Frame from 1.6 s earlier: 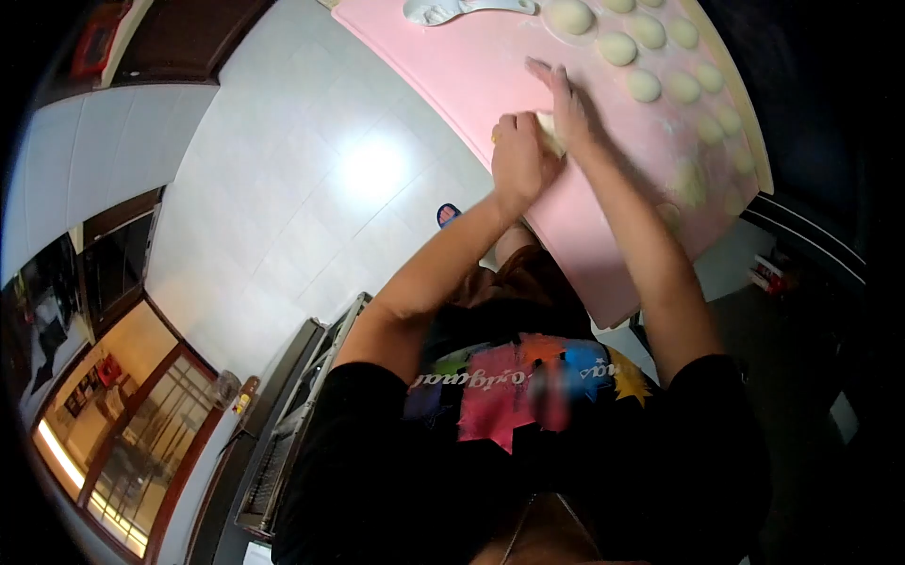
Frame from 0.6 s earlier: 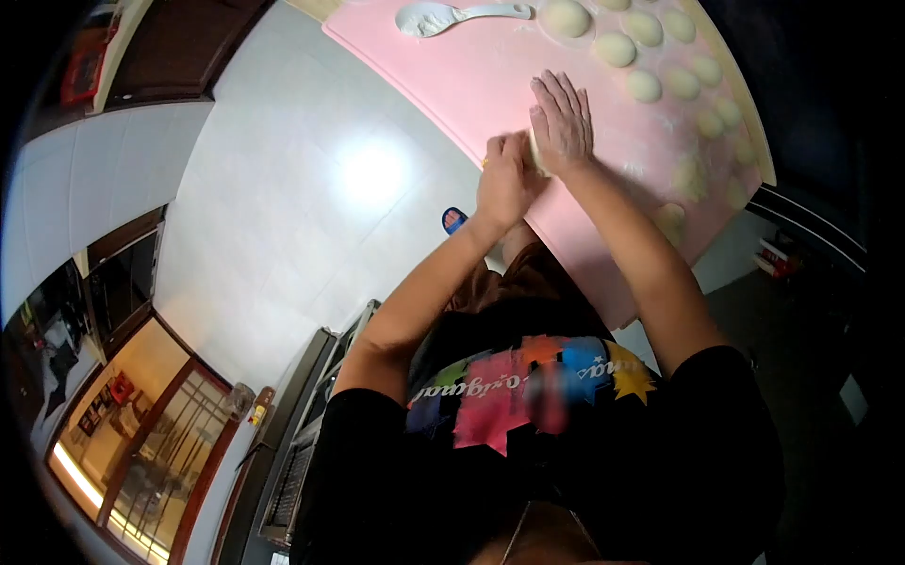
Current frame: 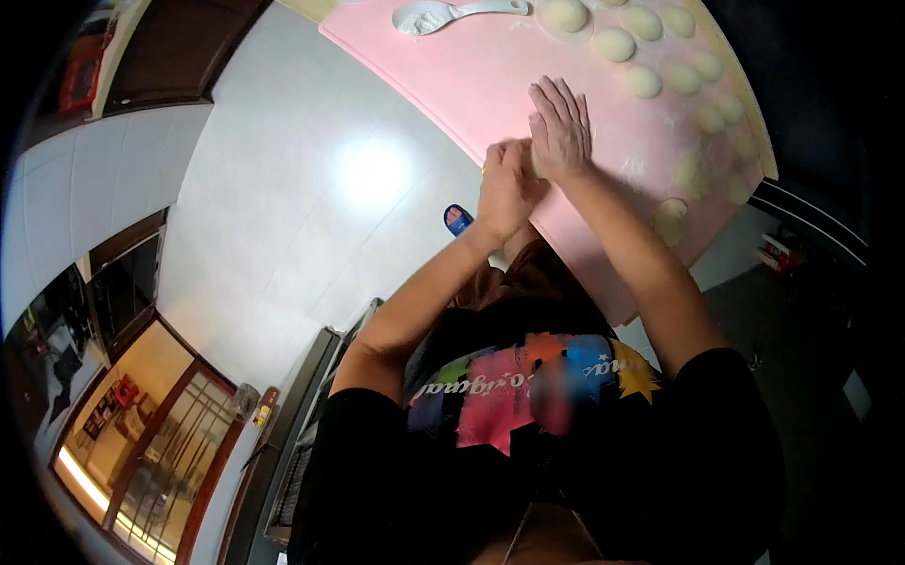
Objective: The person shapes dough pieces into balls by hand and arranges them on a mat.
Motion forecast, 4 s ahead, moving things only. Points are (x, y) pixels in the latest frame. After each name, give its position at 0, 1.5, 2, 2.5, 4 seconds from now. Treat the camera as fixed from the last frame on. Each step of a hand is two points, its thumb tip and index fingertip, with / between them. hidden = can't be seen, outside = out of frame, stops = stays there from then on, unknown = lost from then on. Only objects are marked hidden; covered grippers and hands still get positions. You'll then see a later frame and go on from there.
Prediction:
white dough ball: (536, 161) (535, 137) hidden hidden (545, 141)
left hand: (545, 180)/(529, 134) (538, 152)/(517, 110) (566, 190)/(557, 147) (565, 186)/(549, 146) (547, 159)/(535, 117)
right hand: (534, 116)/(536, 88) (521, 87)/(522, 59) (564, 138)/(572, 111) (555, 123)/(558, 102) (540, 98)/(545, 71)

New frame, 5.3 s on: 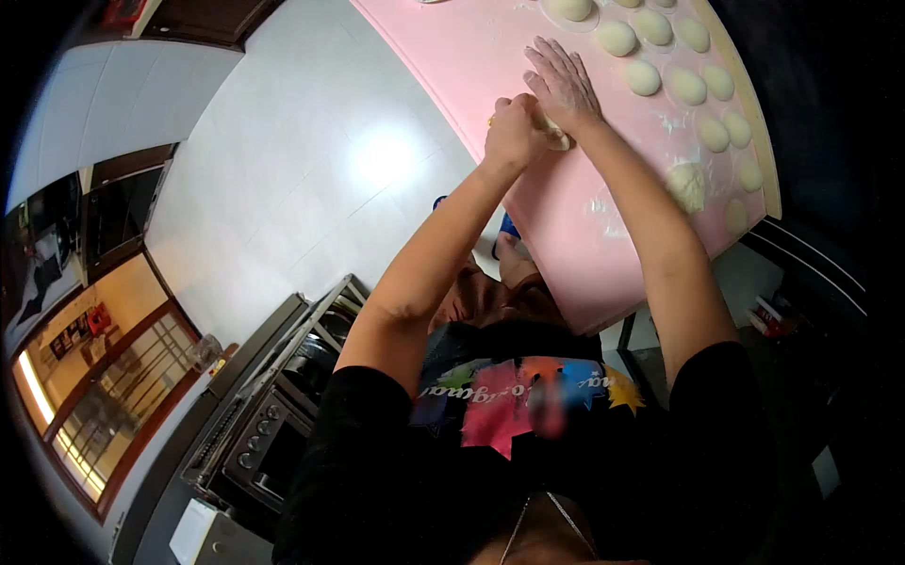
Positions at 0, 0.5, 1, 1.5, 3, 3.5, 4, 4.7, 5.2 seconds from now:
white dough ball: (553, 131) (549, 134) (553, 156) (560, 159) (569, 131) (562, 154) stops
left hand: (546, 139)/(532, 107) (556, 151)/(538, 108) (556, 183)/(540, 134) (563, 194)/(558, 157) (569, 145)/(551, 99) (565, 175)/(550, 123) (570, 195)/(558, 145) (563, 179)/(556, 136) (566, 196)/(557, 155)
right hand: (533, 76)/(536, 49) (547, 87)/(550, 59) (556, 113)/(559, 87) (573, 126)/(577, 104) (561, 78)/(568, 54) (566, 101)/(576, 73) (572, 127)/(579, 102) (567, 112)/(577, 86) (575, 124)/(581, 100)

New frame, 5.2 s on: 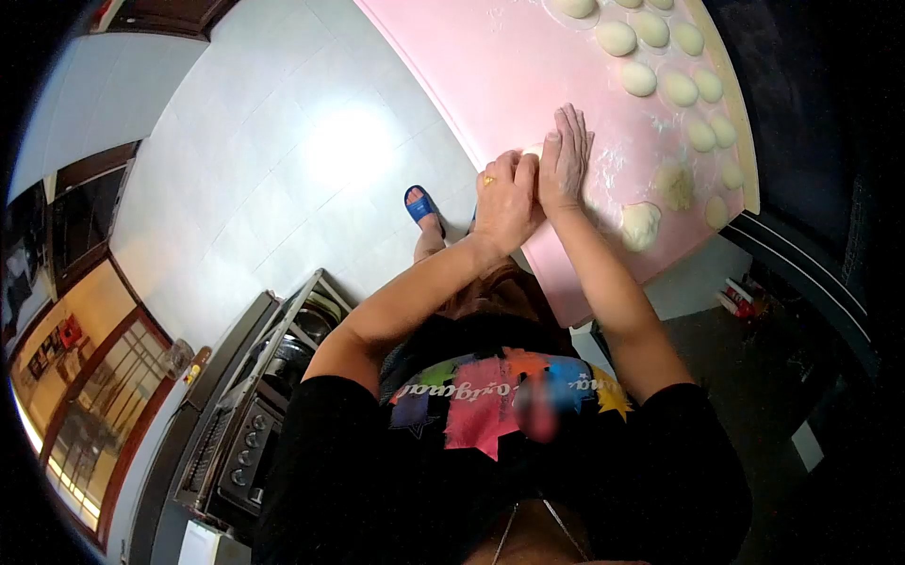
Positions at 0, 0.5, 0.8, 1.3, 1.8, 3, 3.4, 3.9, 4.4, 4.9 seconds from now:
white dough ball: (534, 155) (546, 141) (533, 143) (527, 153) (536, 155) (566, 179) (563, 156) (551, 172) stops
left hand: (540, 193)/(532, 153) (547, 169)/(531, 127) (528, 169)/(520, 119) (530, 192)/(521, 148) (540, 183)/(529, 143) (562, 202)/(562, 158) (560, 169)/(555, 126) (557, 195)/(545, 146) (546, 215)/(547, 166) (556, 203)/(548, 155)
right hand: (551, 123)/(557, 98) (537, 90)/(532, 71) (537, 95)/(546, 69) (542, 122)/(548, 99) (543, 104)/(538, 85) (576, 133)/(575, 110) (561, 97)/(568, 73) (559, 126)/(570, 99) (555, 146)/(569, 120) (566, 129)/(562, 109)

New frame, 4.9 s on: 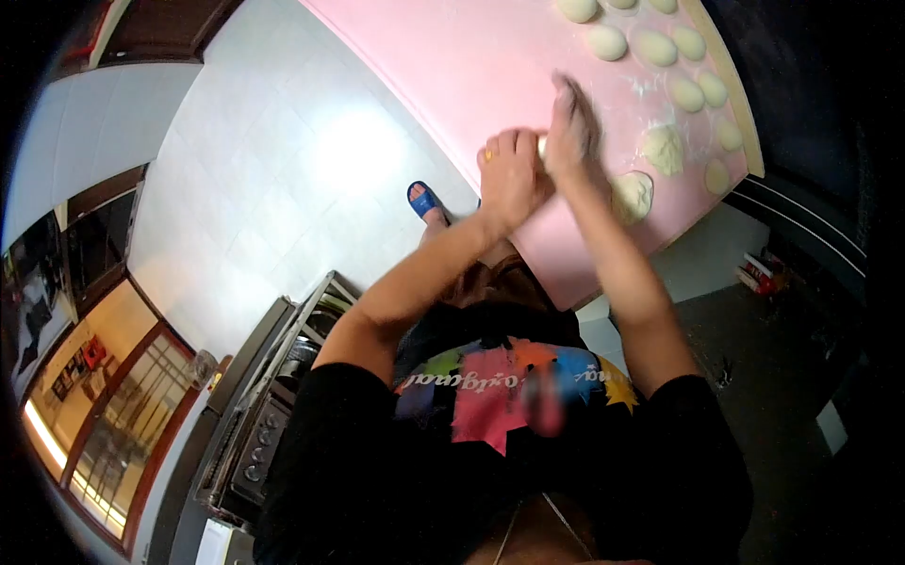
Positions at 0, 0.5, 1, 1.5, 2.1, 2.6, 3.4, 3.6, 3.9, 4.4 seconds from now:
white dough ball: (543, 151) (547, 128) (531, 129) (522, 151) (520, 147) (518, 143) (518, 145) (524, 116) (518, 141) (529, 131)
left hand: (550, 180)/(535, 132) (537, 136)/(526, 93) (532, 150)/(522, 107) (527, 165)/(516, 119) (527, 174)/(511, 126) (525, 170)/(508, 132) (520, 168)/(506, 119) (526, 134)/(506, 94) (530, 178)/(512, 135) (534, 157)/(514, 113)
right hand: (550, 103)/(544, 83) (528, 65)/(524, 45) (524, 76)/(531, 48) (529, 104)/(533, 75) (527, 109)/(534, 79) (527, 100)/(531, 78) (516, 94)/(526, 65) (503, 59)/(505, 32) (526, 107)/(535, 80) (519, 76)/(518, 52)

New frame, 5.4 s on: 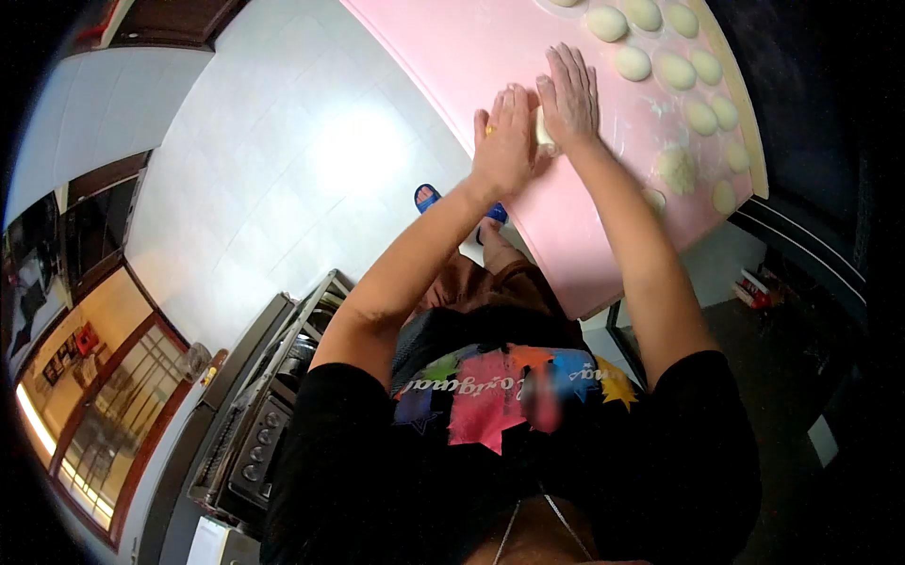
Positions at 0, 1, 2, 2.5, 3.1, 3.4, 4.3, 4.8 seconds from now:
left hand: (546, 152)/(521, 90) (534, 197)/(526, 137) (553, 154)/(529, 95) (538, 149)/(516, 81) (550, 142)/(529, 81) (545, 190)/(546, 136) (514, 106)/(474, 53) (506, 117)/(462, 61)
right hand: (539, 80)/(549, 51) (544, 122)/(557, 94) (532, 68)/(527, 42) (525, 72)/(533, 42) (534, 73)/(540, 46) (559, 114)/(566, 90) (599, 134)/(608, 116) (573, 165)/(603, 126)

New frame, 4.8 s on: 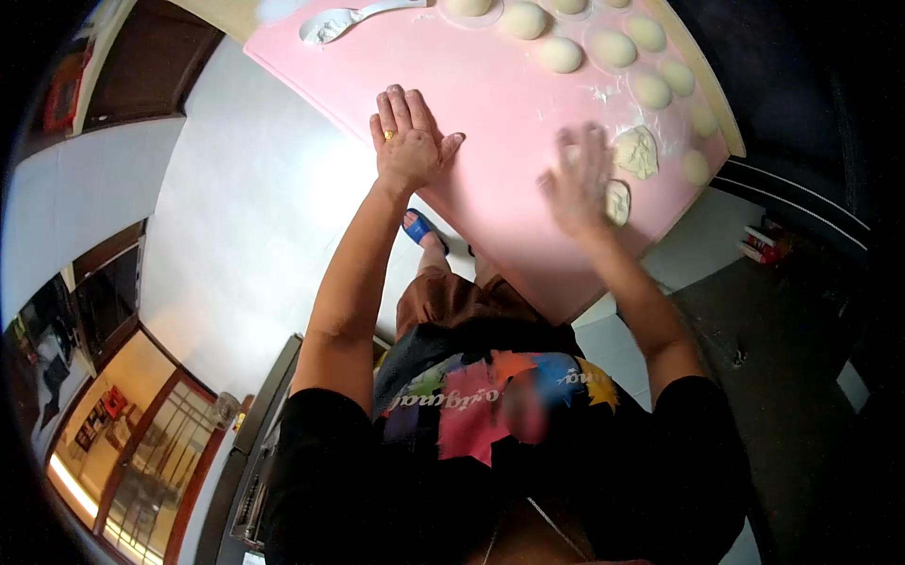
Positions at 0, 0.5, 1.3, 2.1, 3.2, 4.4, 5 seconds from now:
white dough ball: hidden (542, 152) (541, 117) hidden (499, 135) (487, 126) (471, 150)
left hand: (461, 135)/(408, 91) (456, 132)/(403, 91) (482, 142)/(430, 95) (470, 143)/(426, 81) (455, 149)/(413, 87) (470, 139)/(430, 102) (442, 105)/(416, 77)
right hand: (534, 167)/(555, 122) (492, 185)/(489, 136) (523, 122)/(527, 78) (483, 92)/(479, 49) (510, 148)/(519, 95) (502, 84)/(493, 56) (491, 118)/(497, 86)

